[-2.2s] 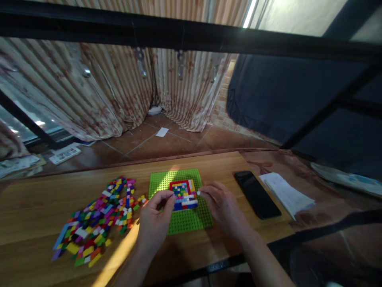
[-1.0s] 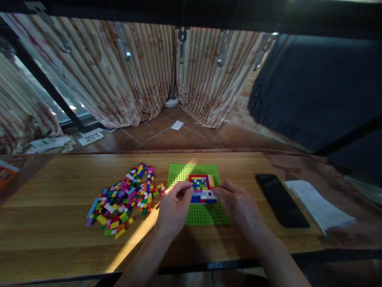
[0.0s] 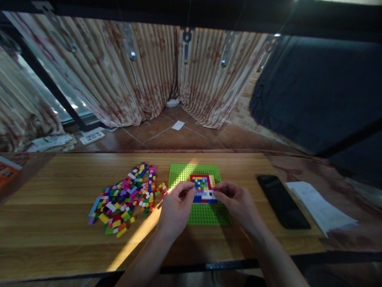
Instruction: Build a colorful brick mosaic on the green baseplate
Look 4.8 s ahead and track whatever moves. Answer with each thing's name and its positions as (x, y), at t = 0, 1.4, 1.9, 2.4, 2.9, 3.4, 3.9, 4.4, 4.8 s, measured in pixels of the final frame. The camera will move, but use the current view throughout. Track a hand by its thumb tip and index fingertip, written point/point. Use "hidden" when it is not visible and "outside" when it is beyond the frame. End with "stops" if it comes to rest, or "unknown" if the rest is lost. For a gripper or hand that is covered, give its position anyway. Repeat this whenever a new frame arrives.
small pale lilac brick: (212, 191) (203, 192) (196, 194) (198, 196) (196, 196) hidden hidden hidden hidden
left hand: (195, 190)/(197, 187) (200, 193)/(202, 188) (188, 192)/(187, 184) (196, 197)/(197, 190) (191, 193)/(191, 186) (142, 173)/(143, 170) (141, 175)/(142, 171) (166, 180)/(168, 177) (180, 185)/(181, 181)
right hand: (213, 191)/(215, 190) (207, 195)/(202, 196) (201, 196)/(197, 197) (202, 196)/(200, 200) (200, 195)/(198, 197) (159, 214)/(152, 214) (152, 211)/(149, 214) (217, 187)/(214, 185) (220, 193)/(216, 195)

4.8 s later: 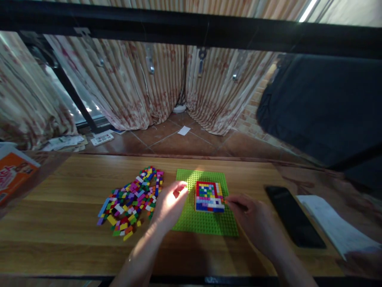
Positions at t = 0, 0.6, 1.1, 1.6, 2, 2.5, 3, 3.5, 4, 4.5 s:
white pen: hidden hidden hidden hidden hidden hidden (316, 214) (345, 215) outside (334, 217)
left hand: (187, 190)/(188, 187) (189, 192)/(191, 189) (191, 195)/(194, 191) (195, 198)/(198, 199) (196, 196)/(198, 198) (198, 197)/(197, 197) (201, 197)/(196, 197) (205, 198)/(197, 197) (211, 198)/(202, 199) (213, 198)/(205, 200)
right hand: (228, 201)/(223, 203) (224, 203)/(220, 206) (224, 201)/(221, 204) (222, 203)/(222, 204) (222, 202)/(221, 204) (239, 194)/(234, 195) (328, 222)/(323, 222) (357, 231)/(349, 223) outside (338, 221)/(335, 211)

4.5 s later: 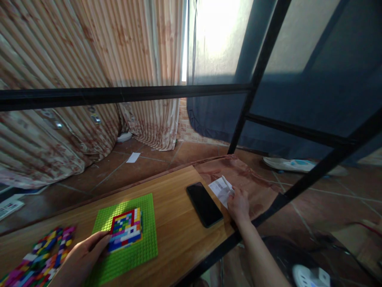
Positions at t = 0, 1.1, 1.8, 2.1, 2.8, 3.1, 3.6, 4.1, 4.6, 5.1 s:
white pen: (231, 192) (218, 193) hidden hidden hidden hidden hidden hidden hidden hidden
small pink brick: hidden hidden hidden hidden (59, 278) (51, 273) (121, 226) (111, 243) stops
left hand: (117, 236)/(116, 241) (114, 236)/(116, 242) (33, 256)/(46, 249) outside/(12, 266) (28, 274)/(45, 264) (55, 269)/(70, 266) (88, 258)/(100, 253) (101, 253)/(110, 252) (110, 249)/(115, 243) (110, 250)/(117, 243)
right hand: (232, 194)/(231, 187) (221, 193)/(221, 195) (96, 261)/(89, 262) (73, 280)/(69, 285) (61, 277)/(59, 276) (58, 268)/(53, 266) (122, 226)/(122, 225) (116, 242)/(111, 246) (117, 241)/(115, 240) (117, 240)/(116, 241)

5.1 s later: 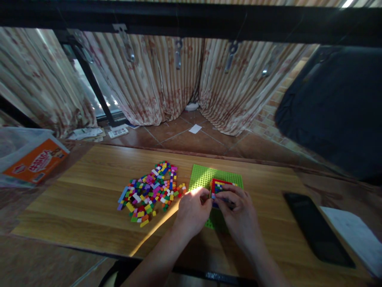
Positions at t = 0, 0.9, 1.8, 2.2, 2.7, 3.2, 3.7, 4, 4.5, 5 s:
small reddish-pink brick: hidden hidden (191, 199) (212, 196) (212, 200) (213, 197) (213, 197) (213, 196) hidden hidden
left hand: (209, 201)/(213, 199) (175, 176)/(176, 173) (183, 188)/(188, 188) (200, 198)/(204, 198) (208, 200)/(212, 204) (208, 198)/(212, 203) (207, 198)/(211, 203) (208, 199)/(212, 202) (188, 184)/(193, 185) (167, 175)/(172, 176)
right hand: (217, 197)/(215, 197) (187, 200)/(182, 198) (193, 198)/(190, 201) (215, 200)/(212, 200) (216, 201)/(213, 200) (216, 197)/(214, 200) (217, 197)/(214, 202) (217, 197)/(215, 202) (194, 202)/(189, 202) (179, 196)/(175, 197)

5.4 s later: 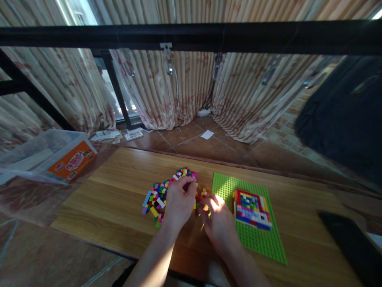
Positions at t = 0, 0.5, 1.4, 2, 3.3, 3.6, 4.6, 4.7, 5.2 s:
small light-colored brick: (200, 206) (204, 210) (242, 214) (243, 213) hidden hidden hidden hidden hidden
long magenta brick: hidden hidden hidden hidden hidden hidden (211, 205) (214, 207) (251, 218)
left hand: (194, 183)/(198, 183) (202, 186)/(205, 187) (238, 212)/(237, 218) (240, 213)/(239, 215) (169, 189)/(176, 180) (162, 193)/(174, 179) (208, 206)/(213, 209) (212, 210)/(217, 214) (233, 213)/(236, 218)
right hand: (203, 207)/(199, 206) (207, 213)/(203, 213) (247, 218)/(243, 218) (248, 218)/(245, 223) (217, 215)/(212, 218) (213, 216)/(207, 219) (219, 214)/(212, 208) (223, 214)/(215, 210) (259, 224)/(251, 220)

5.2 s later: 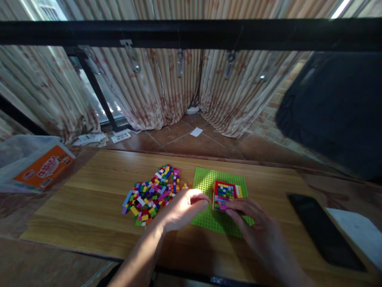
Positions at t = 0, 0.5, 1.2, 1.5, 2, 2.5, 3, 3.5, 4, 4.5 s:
magenta brick: hidden hidden hidden hidden hidden hidden hidden (163, 197) (161, 198) (214, 188)
left hand: (208, 204)/(211, 208) (215, 202)/(217, 202) (223, 205)/(219, 199) (222, 204)/(218, 200) (222, 203)/(217, 203) (202, 182)/(203, 182) (166, 170)/(170, 170) (148, 171)/(153, 170) (150, 174)/(154, 171) (169, 181)/(174, 178)
right hand: (229, 212)/(223, 209) (229, 209)/(226, 206) (227, 206)/(227, 208) (228, 205)/(228, 208) (228, 205)/(228, 207) (240, 198)/(237, 198) (190, 211)/(184, 209) (170, 202)/(167, 193) (166, 199)/(163, 197) (216, 191)/(215, 183)

